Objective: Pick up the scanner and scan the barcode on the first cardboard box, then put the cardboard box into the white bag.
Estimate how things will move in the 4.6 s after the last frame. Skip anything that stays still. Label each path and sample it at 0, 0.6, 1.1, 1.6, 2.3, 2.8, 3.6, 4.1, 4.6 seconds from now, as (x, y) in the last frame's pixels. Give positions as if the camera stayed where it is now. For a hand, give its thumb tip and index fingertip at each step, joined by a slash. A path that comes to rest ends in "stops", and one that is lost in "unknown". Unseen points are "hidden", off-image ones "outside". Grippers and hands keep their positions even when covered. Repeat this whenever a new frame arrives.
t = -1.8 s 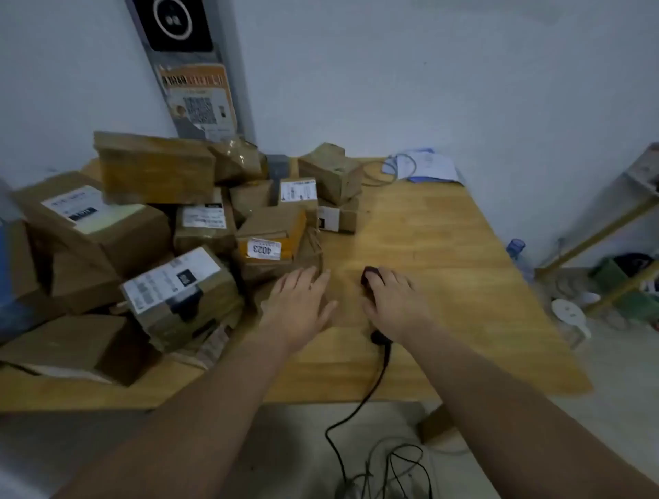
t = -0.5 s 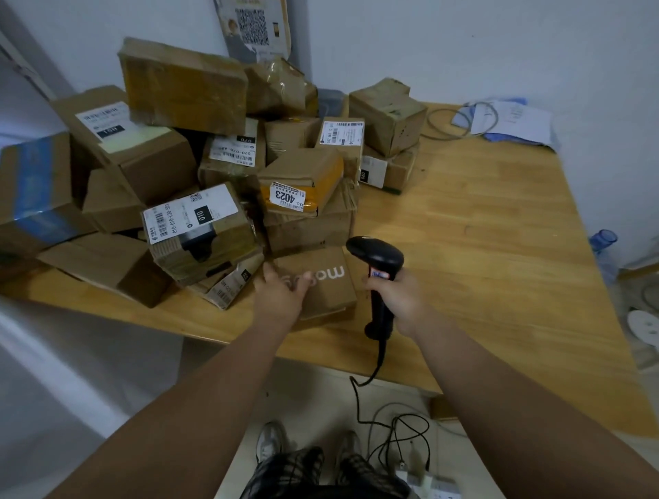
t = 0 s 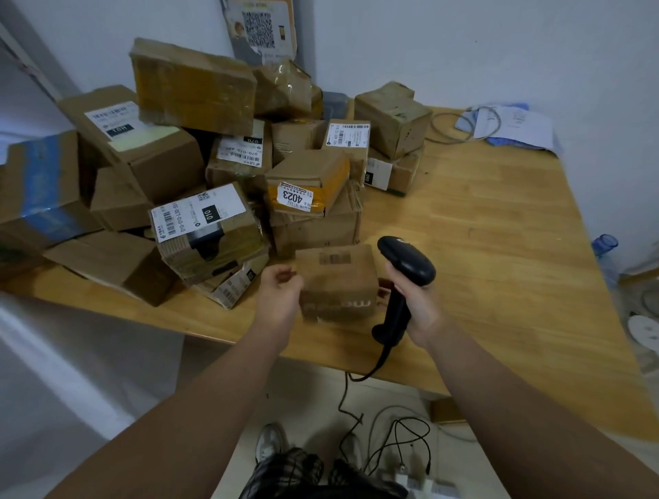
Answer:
black handheld barcode scanner: (401, 283) (389, 298) (386, 296) (369, 286) (256, 67) (94, 52) (126, 107) (55, 214) outside
small cardboard box with white lettering: (337, 282) (331, 291) (335, 285) (317, 287) (123, 82) (10, 102) (32, 122) outside outside
left hand: (301, 272)/(293, 266) (308, 296)/(290, 277) (330, 290)/(304, 257) (297, 265)/(284, 270) (129, 99)/(89, 86) (50, 89)/(38, 100) (78, 126)/(55, 130) outside outside
right hand: (377, 265)/(382, 263) (362, 285)/(375, 278) (361, 295)/(365, 293) (341, 286)/(345, 277) (208, 57)/(231, 86) (53, 55)/(62, 68) (89, 111)/(103, 124) (4, 216)/(33, 234) outside

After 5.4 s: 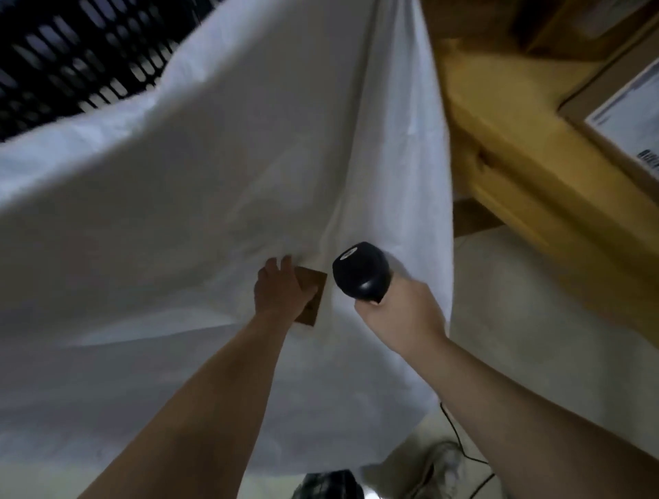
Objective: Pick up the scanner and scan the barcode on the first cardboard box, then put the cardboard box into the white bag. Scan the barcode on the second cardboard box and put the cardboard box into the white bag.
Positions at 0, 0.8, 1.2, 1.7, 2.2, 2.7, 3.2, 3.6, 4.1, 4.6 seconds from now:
black handheld barcode scanner: (364, 276) outside hidden hidden hidden hidden hidden hidden hidden hidden
small cardboard box with white lettering: (304, 294) (349, 403) hidden hidden hidden hidden hidden hidden hidden hidden
left hand: (314, 281)/(285, 253) (548, 212)/(545, 112) unknown
right hand: (357, 295)/(367, 288) outside unknown

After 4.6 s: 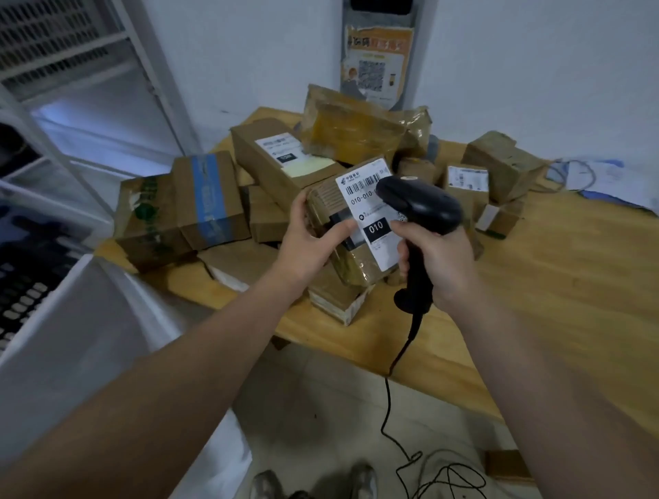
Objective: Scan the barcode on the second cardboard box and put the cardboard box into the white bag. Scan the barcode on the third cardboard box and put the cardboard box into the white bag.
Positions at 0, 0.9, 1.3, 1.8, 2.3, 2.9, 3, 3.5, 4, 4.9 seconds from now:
black handheld barcode scanner: (419, 231) (156, 384) (169, 401) (207, 374) (186, 382) (219, 315) (253, 305) (406, 285) (412, 284) (412, 290)
cardboard box with black tape and 010 label: (357, 222) (124, 418) (165, 416) (196, 394) (166, 403) hidden hidden hidden hidden hidden
small cardboard box with 070 label: (340, 296) (340, 296) (340, 296) (340, 296) (340, 296) (340, 296) (340, 296) (340, 296) (351, 297) (369, 267)
left hand: (353, 219)/(312, 186) (135, 418)/(92, 408) (177, 414)/(150, 399) (206, 394)/(179, 374) (153, 403)/(148, 399) (166, 309)/(166, 282) (200, 295)/(199, 265) (351, 285)/(340, 257) (342, 298)/(333, 274) (361, 261)/(336, 233)
right hand: (389, 223)/(396, 239) (143, 401)/(148, 396) (158, 416)/(167, 408) (197, 386)/(212, 371) (180, 397)/(191, 377) (203, 332)/(205, 328) (236, 321)/(237, 312) (389, 293)/(389, 302) (386, 289)/(395, 269) (378, 279)/(381, 265)

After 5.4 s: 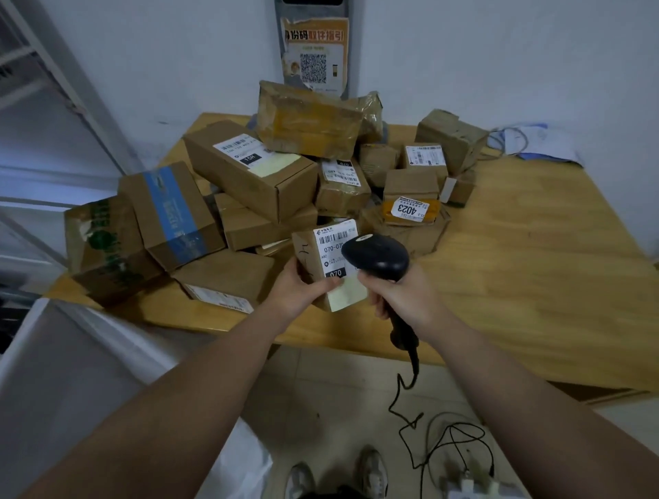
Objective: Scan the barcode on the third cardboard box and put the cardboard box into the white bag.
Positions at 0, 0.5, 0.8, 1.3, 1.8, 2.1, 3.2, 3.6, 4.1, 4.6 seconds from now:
black handheld barcode scanner: (384, 277) (392, 285) (395, 284) (400, 285) (400, 297) (400, 296) (362, 269) (202, 380) (149, 448) (160, 451)
small cardboard box with 070 label: (331, 264) (333, 264) (334, 264) (332, 266) (333, 265) (334, 268) (313, 252) (129, 413) (152, 459) (162, 482)
left hand: (340, 279)/(316, 254) (344, 277)/(316, 255) (345, 277)/(317, 255) (343, 279)/(317, 257) (343, 273)/(322, 265) (344, 276)/(320, 266) (322, 264)/(287, 241) (120, 433)/(82, 421) (150, 484)/(129, 460) (169, 487)/(151, 482)
right hand: (357, 274)/(364, 290) (370, 292)/(378, 301) (374, 291)/(383, 300) (379, 291)/(387, 300) (383, 307)/(390, 319) (382, 306)/(391, 319) (337, 275)/(347, 284) (181, 406)/(196, 419) (143, 468)/(155, 448) (158, 458)/(169, 442)

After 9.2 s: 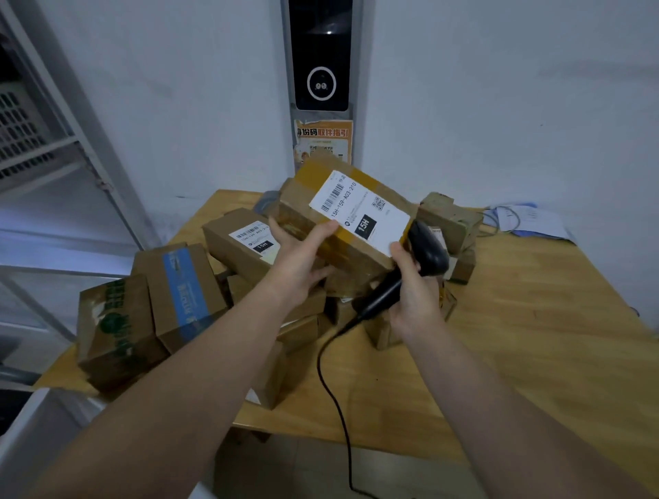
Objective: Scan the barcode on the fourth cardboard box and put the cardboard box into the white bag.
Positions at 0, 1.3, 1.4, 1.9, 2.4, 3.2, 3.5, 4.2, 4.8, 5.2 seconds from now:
black handheld barcode scanner: (414, 268) (431, 312) (435, 305) (433, 303) (436, 305) (290, 370) outside outside outside outside
cardboard box with yellow tape and 15H label: (345, 221) (367, 254) (366, 253) (364, 252) (364, 253) (235, 335) outside outside outside outside
left hand: (339, 222)/(280, 206) (376, 280)/(333, 235) (373, 281)/(330, 235) (372, 277)/(326, 232) (371, 277)/(325, 232) (252, 365)/(175, 317) outside outside outside outside
right hand: (389, 246)/(397, 239) (402, 306)/(413, 326) (403, 294)/(420, 321) (408, 306)/(418, 320) (412, 307)/(422, 323) (260, 390)/(270, 397) outside outside outside outside

